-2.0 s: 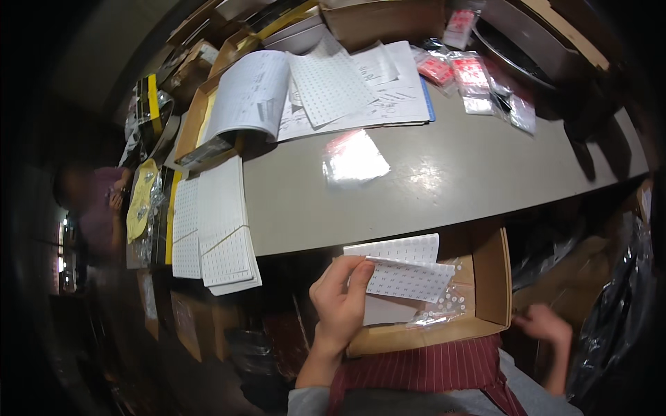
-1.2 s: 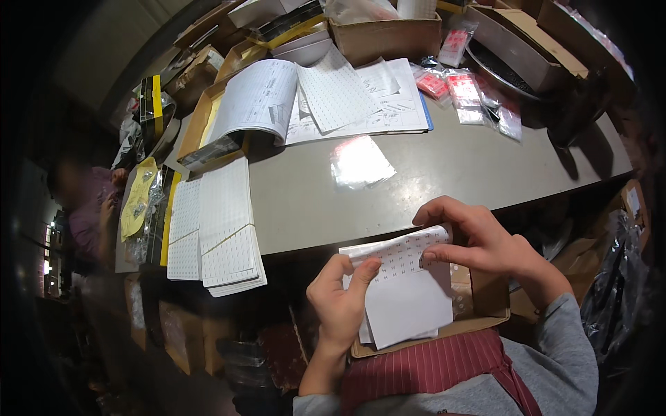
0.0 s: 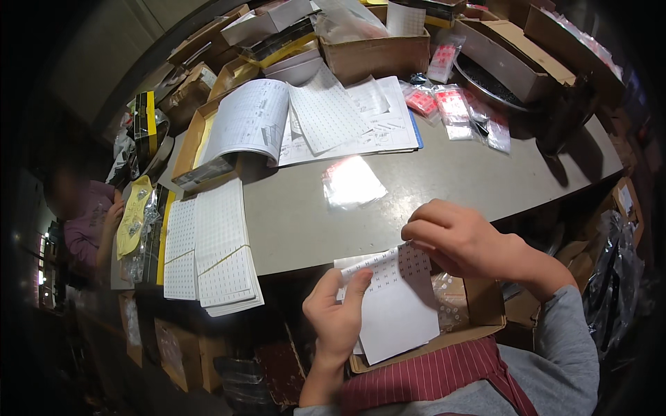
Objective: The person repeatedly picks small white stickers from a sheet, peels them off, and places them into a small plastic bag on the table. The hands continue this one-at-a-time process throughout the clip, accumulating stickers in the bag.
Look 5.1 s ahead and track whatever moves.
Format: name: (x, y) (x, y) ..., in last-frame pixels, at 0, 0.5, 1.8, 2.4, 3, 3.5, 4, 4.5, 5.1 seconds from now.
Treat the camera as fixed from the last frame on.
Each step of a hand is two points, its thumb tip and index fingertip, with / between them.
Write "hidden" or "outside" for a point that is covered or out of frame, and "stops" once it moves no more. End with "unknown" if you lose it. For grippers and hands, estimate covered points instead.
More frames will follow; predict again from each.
white number sticker sheet: (396, 296) (375, 290) (381, 282) (381, 279) (380, 279) (382, 280) (390, 286) (396, 281) (406, 296)
white number sticker sheet: (364, 260) hidden hidden hidden hidden (377, 244) (375, 250) (378, 254) (394, 259)
small clear zip bag: hidden hidden hidden hidden (406, 180) (418, 184) (433, 188) stops
small clear zip bag: hidden hidden hidden hidden hidden (377, 172) (399, 177) stops
left hand: (364, 273)/(360, 272) (347, 259)/(343, 265) (356, 256)/(354, 261) (356, 255)/(353, 260) (356, 257)/(355, 253) (358, 263)/(361, 259) (361, 270)/(361, 265) (374, 276)/(371, 268) (372, 292)/(372, 277)
right hand: (428, 251)/(413, 236) (418, 256)/(397, 248) (416, 188)/(415, 183) (402, 180)/(402, 171) (408, 173)/(404, 158) (399, 182)/(386, 169) (429, 233)/(421, 219) (429, 249)/(414, 232) (426, 264)/(419, 247)

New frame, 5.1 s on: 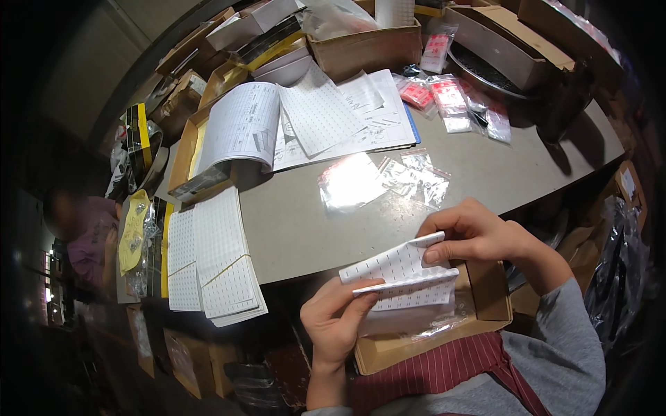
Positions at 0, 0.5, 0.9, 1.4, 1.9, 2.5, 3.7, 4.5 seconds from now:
white number sticker sheet: (409, 298) (406, 298) (399, 297) (391, 297) (386, 298) (391, 296) (384, 300) (381, 290)
white number sticker sheet: (395, 261) (391, 265) (390, 261) (386, 259) (381, 261) (389, 262) (381, 264) (378, 249)
small clear zip bag: (433, 187) (433, 187) (433, 187) (432, 189) (441, 278) hidden hidden hidden
small clear zip bag: (417, 162) (417, 162) (417, 162) (417, 162) (414, 166) (446, 237) hidden hidden
left hand: (374, 296)/(373, 281) (375, 290)/(376, 276) (372, 288)/(374, 276) (361, 283)/(360, 273) (355, 289)/(354, 276) (362, 290)/(363, 275) (353, 291)/(353, 277) (353, 272)/(354, 265)
right hand: (428, 266)/(420, 247) (424, 266)/(426, 258) (438, 250)/(427, 236) (443, 188)/(446, 182) (433, 177)/(430, 160) (442, 213)/(437, 190) (438, 224)/(443, 207) (374, 175)/(374, 165)

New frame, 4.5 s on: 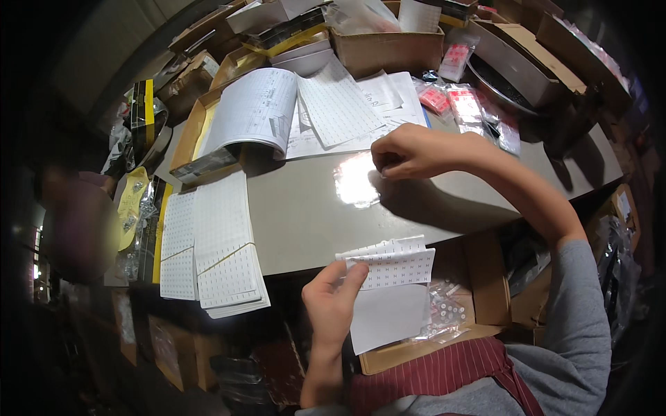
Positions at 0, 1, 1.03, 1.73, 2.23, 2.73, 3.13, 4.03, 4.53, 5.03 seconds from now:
white number sticker sheet: (390, 288) (402, 296) (402, 296) (462, 298) (448, 289) hidden hidden hidden hidden (417, 283)
white number sticker sheet: (390, 246) (402, 258) (403, 258) (466, 283) (450, 276) hidden hidden hidden hidden (416, 254)
small clear zip bag: hidden (415, 189) (416, 189) (433, 227) (423, 231) (421, 225) (421, 226) (429, 238) (428, 243) (430, 223)
left hand: (364, 268)/(364, 261) (373, 277)/(374, 269) (372, 277)/(374, 270) (443, 294)/(445, 287) (434, 290)/(434, 285) (437, 289)/(437, 288) (436, 291)/(434, 292) (432, 289)/(430, 291) (434, 284)/(430, 284) (396, 277)/(388, 274)
right hand: (391, 173)/(391, 163) (441, 196)/(445, 195) (442, 202)/(444, 199) (451, 198)/(437, 185) (444, 200)/(434, 187) (442, 250)/(438, 234) (439, 256)/(434, 243) (458, 263)/(441, 251) (426, 235)/(431, 227) (437, 222)/(431, 192)

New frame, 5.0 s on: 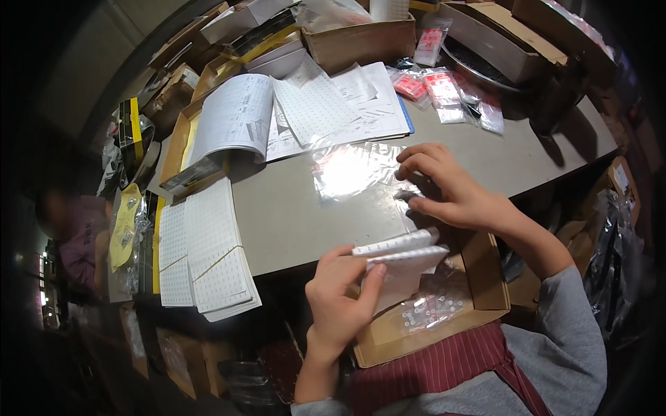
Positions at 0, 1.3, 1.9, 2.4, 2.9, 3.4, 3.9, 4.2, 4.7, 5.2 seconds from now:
white number sticker sheet: (402, 272) (388, 280) (381, 289) (392, 273) (405, 282) (402, 272) (384, 280) (393, 291) (393, 272) (392, 270)
white number sticker sheet: (398, 243) (381, 251) (371, 261) (382, 240) (377, 243) (374, 245) (370, 247) hidden hidden hidden
small clear zip bag: (412, 211) (402, 201) (442, 267) hidden hidden hidden hidden hidden hidden hidden
small clear zip bag: hidden (392, 164) (415, 170) (418, 169) (429, 175) (419, 175) hidden hidden hidden hidden
small clear zip bag: hidden hidden hidden hidden hidden hidden hidden hidden (368, 174) (392, 171)
left hand: (380, 268)/(371, 266) (353, 278)/(350, 269) (339, 282)/(341, 273) (355, 260)/(357, 258) (376, 257)/(371, 264) (370, 258)/(365, 266) (349, 273)/(347, 269) (371, 266)/(368, 264) (367, 250)/(362, 258) (369, 252)/(366, 254)
right hand: (418, 210)/(408, 180) (425, 204)/(422, 191) (422, 202)/(441, 188) (435, 173)/(431, 160) (431, 253)/(410, 232) (435, 178)/(428, 168) (442, 225)/(424, 207) (415, 262)/(390, 241) (392, 180)/(388, 169) (406, 169)/(414, 152)

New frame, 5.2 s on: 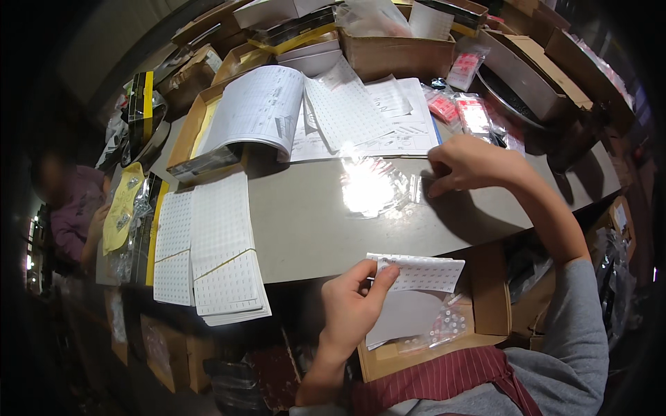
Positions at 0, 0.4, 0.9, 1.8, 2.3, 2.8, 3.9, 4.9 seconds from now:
white number sticker sheet: (411, 290) (414, 294) (423, 297) (432, 306) (430, 300) (420, 305) (438, 311) (424, 309)
white number sticker sheet: hidden (412, 255) (416, 262) (422, 274) (417, 281) (426, 270) (420, 278) (427, 276)
small clear zip bag: (418, 189) hidden hidden (478, 219) (478, 219) (478, 219) hidden hidden
small clear zip bag: hidden (380, 186) (437, 203) (437, 203) (437, 203) (437, 203) (437, 203) (427, 200)
left hand: (391, 270)/(385, 271) (388, 273)/(382, 277) (399, 278)/(393, 275) (407, 302)/(409, 291) (415, 302)/(420, 293) (400, 292)/(398, 288) (418, 300)/(416, 292) (399, 297)/(397, 289)
right hand: (433, 190)/(442, 174) (399, 186)/(392, 174) (434, 256)/(423, 236) (449, 284)/(436, 261) (449, 287)/(444, 270) (474, 232)/(470, 222) (457, 287)/(448, 267) (446, 199)/(445, 187)

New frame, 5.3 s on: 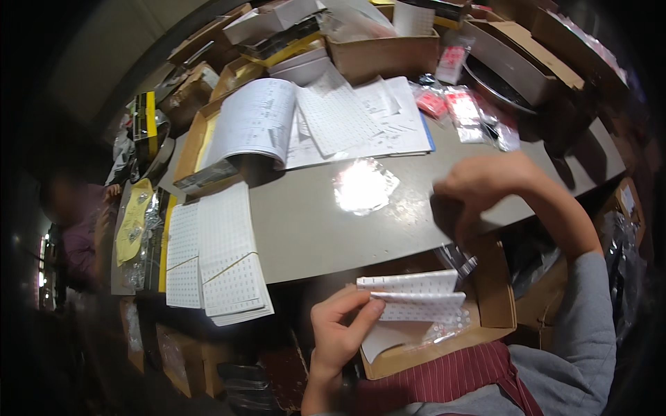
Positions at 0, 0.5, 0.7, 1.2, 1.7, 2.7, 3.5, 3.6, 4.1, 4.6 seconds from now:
white number sticker sheet: (410, 314) (402, 302) (401, 295) (404, 291) (408, 298) (425, 303) (426, 298) (423, 299) (422, 309) (418, 302)
white number sticker sheet: (410, 282) (403, 266) (404, 259) (403, 253) (408, 264) (414, 276) (427, 264) (424, 265) (420, 278) hidden
small clear zip bag: hidden hidden (323, 85) (332, 90) (325, 94) (425, 193) (419, 191) (419, 189) hidden hidden
left hand: (379, 303)/(379, 297) (374, 288)/(376, 281) (374, 280)/(375, 274) (377, 278)/(377, 273) (378, 288)/(380, 286) (411, 296)/(414, 282) (402, 288)/(401, 280) (399, 291)/(397, 282) (388, 309)/(392, 294) (403, 293)/(405, 287)
right hand: (453, 229)/(457, 199) (359, 106)/(351, 104) (340, 94)/(333, 91) (351, 108)/(349, 106) (338, 110)/(335, 109) (436, 278)/(425, 260) (430, 197)/(431, 185) (430, 195)/(431, 180) (455, 252)/(450, 237) (430, 283)/(402, 263)

